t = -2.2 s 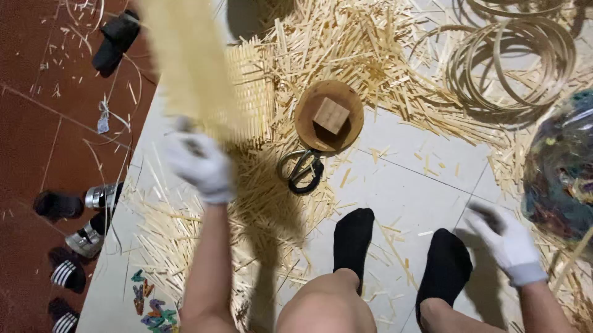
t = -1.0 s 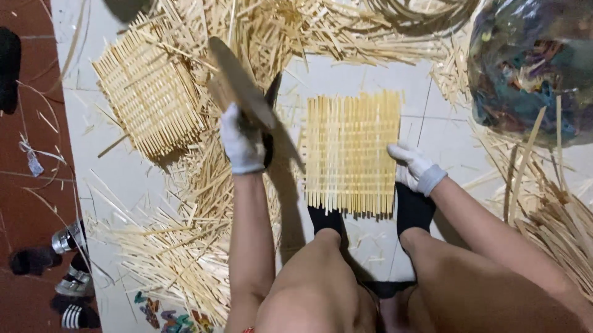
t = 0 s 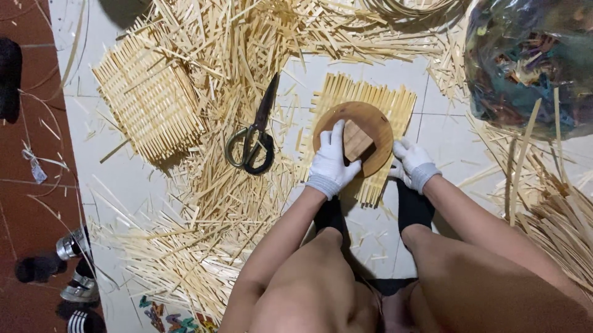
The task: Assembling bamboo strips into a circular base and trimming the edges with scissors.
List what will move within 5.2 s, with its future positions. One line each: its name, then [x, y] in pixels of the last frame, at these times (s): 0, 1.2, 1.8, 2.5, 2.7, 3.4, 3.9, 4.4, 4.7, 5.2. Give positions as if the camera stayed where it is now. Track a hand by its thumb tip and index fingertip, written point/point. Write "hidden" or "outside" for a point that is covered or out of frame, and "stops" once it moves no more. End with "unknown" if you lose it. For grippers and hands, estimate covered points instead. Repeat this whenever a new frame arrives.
woven bamboo mat: [361, 139] [362, 137] [327, 146] [350, 142] [349, 133] [347, 133] [347, 131] [350, 135] stops
left hand: [358, 164]/[340, 119] [356, 164]/[339, 118] [215, 131]/[207, 117] [340, 173]/[351, 141] [333, 182]/[351, 140] [336, 186]/[351, 146] [334, 185]/[352, 152] [332, 143]/[336, 120] [335, 130]/[322, 89] [332, 130]/[322, 93]
right hand: [394, 142]/[388, 138] [396, 140]/[389, 137] [376, 160]/[358, 142] [388, 175]/[368, 145] [372, 185]/[364, 140] [373, 180]/[363, 139] [375, 179]/[362, 138] [366, 149]/[363, 94] [372, 149]/[366, 80] [369, 148]/[368, 86]

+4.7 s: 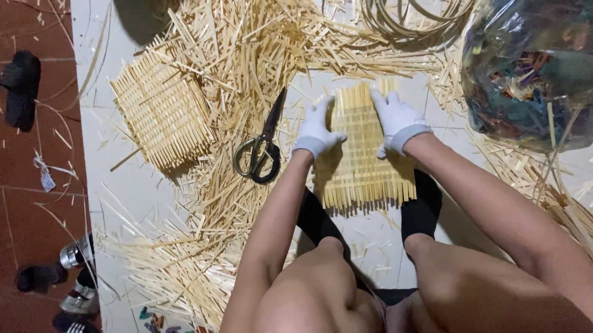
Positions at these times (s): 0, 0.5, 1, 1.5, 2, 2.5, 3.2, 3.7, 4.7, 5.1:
woven bamboo mat: [361, 146] [360, 143] [356, 131] [360, 134] [358, 143] [356, 132] [352, 148] [346, 138] [346, 130] [346, 130]
bamboo hoop: hidden hidden hidden hidden hidden hidden hidden hidden [373, 94] [374, 154]
left hand: [344, 138]/[331, 99] [341, 138]/[332, 103] [365, 177]/[365, 141] [372, 185]/[372, 154] [371, 184]/[367, 149] [350, 151]/[357, 138] [325, 154]/[314, 138] [323, 158]/[334, 139] [336, 131]/[313, 100] [319, 152]/[326, 119]
right hand: [380, 157]/[374, 91] [377, 156]/[376, 97] [367, 194]/[372, 135] [375, 204]/[375, 145] [331, 123]/[337, 104] [381, 144]/[401, 129] [381, 145]/[390, 134] [371, 131]/[393, 110] [429, 118]/[411, 132] [401, 112]/[391, 105]

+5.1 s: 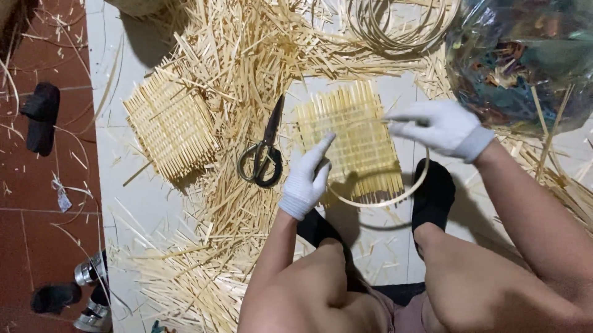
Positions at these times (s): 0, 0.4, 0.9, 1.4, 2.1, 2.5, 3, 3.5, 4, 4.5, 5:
woven bamboo mat: [349, 141] [349, 141] [349, 141] [349, 141] [349, 141] [349, 141] [349, 141] [365, 179] [366, 185] [369, 186] [371, 190]
bamboo hoop: [375, 162] [357, 150] [351, 150] [353, 150] [355, 157] [356, 173] [365, 186] [369, 186] stops
left hand: [324, 163]/[328, 132] [313, 164]/[300, 139] [313, 158]/[306, 146] [318, 159]/[308, 145] [322, 166]/[309, 146] [323, 178]/[316, 160] [331, 193]/[324, 175] [346, 160]/[344, 149] [356, 153]/[362, 144] [357, 156]/[361, 144] [358, 161]/[366, 146]
right hand: [397, 121]/[388, 117] [392, 138]/[393, 125] [384, 133]/[384, 122] [385, 132]/[385, 120] [387, 142]/[387, 125] [393, 160]/[393, 145] [402, 172]/[399, 159] [385, 155]/[389, 138] [376, 156]/[374, 148] [370, 144]/[375, 147] [377, 152]/[380, 141]

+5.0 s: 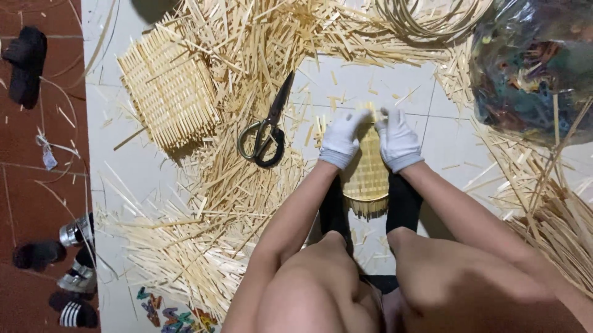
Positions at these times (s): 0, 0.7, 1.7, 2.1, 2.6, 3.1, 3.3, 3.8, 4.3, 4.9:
woven bamboo mat: [366, 162] [365, 160] [362, 162] [366, 172] [364, 176] [364, 175] [375, 165] [368, 162] [381, 153] [370, 159]
bamboo hoop: [367, 160] [366, 156] [366, 159] [367, 165] [366, 170] [368, 167] [372, 165] [373, 160] [382, 159] [373, 159]
left hand: [357, 131]/[367, 115] [356, 123]/[370, 111] [343, 148]/[340, 134] [334, 148]/[336, 138] [332, 149]/[334, 141] [317, 145]/[313, 144] [379, 215]/[382, 221] [346, 183]/[343, 192] [353, 130]/[348, 121] [349, 130]/[352, 124]
right hand: [378, 123]/[383, 111] [380, 114]/[381, 113] [373, 116]/[376, 115] [348, 138]/[336, 125] [336, 140]/[346, 142] [333, 137]/[335, 125] [314, 167]/[328, 160] [345, 110]/[358, 124] [412, 142]/[423, 130] [365, 126]/[368, 113]

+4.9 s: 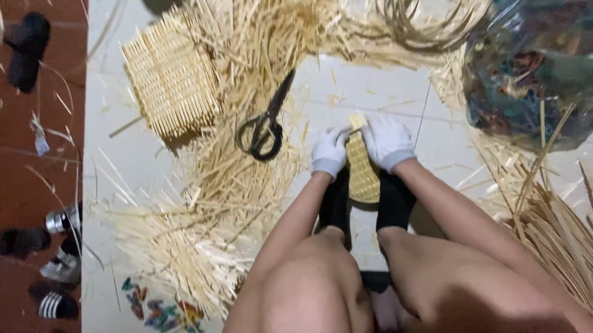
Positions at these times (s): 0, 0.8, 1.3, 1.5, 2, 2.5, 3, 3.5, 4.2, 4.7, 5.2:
woven bamboo mat: [364, 165] [364, 168] [367, 171] [365, 167] [369, 155] [369, 155] [363, 148] [365, 146] [352, 155] [342, 149] [346, 151]
round wooden mold with block handle: hidden hidden hidden hidden hidden hidden hidden [354, 151] [340, 159] [325, 156] [328, 156]
bamboo hoop: [366, 166] [366, 168] [369, 171] [367, 167] [369, 155] [369, 155] [363, 153] [366, 151] [352, 160] [345, 158] [346, 160]
left hand: [347, 134]/[349, 129] [339, 152]/[340, 144] [338, 148]/[338, 148] [338, 144]/[337, 149] [176, 252]/[175, 238] [324, 195]/[319, 194] [349, 192]/[344, 176] [340, 192]/[337, 182] [312, 193]/[312, 187] [328, 192]/[324, 183] [330, 194]/[332, 188]
right hand: [363, 130]/[366, 118] [370, 128]/[373, 124] [377, 128]/[382, 138] [377, 126]/[382, 132] [506, 214]/[493, 179] [507, 305]/[498, 270] [361, 237]/[357, 211] [369, 185]/[369, 172] [365, 193]/[378, 159] [344, 192]/[343, 173] [351, 185]/[351, 174]

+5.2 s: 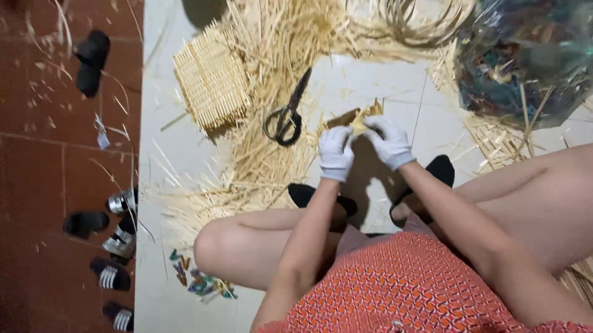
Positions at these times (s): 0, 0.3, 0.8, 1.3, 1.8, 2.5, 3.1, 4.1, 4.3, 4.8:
woven bamboo mat: [359, 123] [361, 130] [378, 112] [379, 112] [373, 114] [369, 100] [365, 105] [338, 97] stops
round wooden mold with block handle: [345, 118] [357, 123] [378, 111] [376, 112] [369, 113] [365, 100] [364, 103] [333, 87] [328, 89] [327, 91]
bamboo hoop: [359, 131] [362, 136] [378, 113] [379, 113] [373, 115] [369, 101] [365, 106] [340, 102] stops
large black scissors: [289, 111] [289, 111] [289, 111] [289, 111] [289, 111] [289, 111] [293, 120] [312, 162] [327, 154] [336, 153]
left hand: [349, 139]/[351, 130] [373, 149]/[369, 137] [273, 206]/[254, 187] [329, 209]/[316, 184] [329, 212]/[311, 191] [341, 218]/[325, 192] [292, 137]/[286, 130] [300, 166]/[295, 166] [303, 162]/[300, 154] [317, 154]/[312, 150]
right hand: [367, 131]/[366, 121] [374, 133]/[390, 123] [401, 110]/[421, 94] [365, 124]/[359, 91] [355, 122]/[358, 85] [346, 113]/[354, 74] [372, 158]/[372, 152] [351, 93]/[343, 73] [345, 93]/[326, 81] [340, 101]/[320, 78]

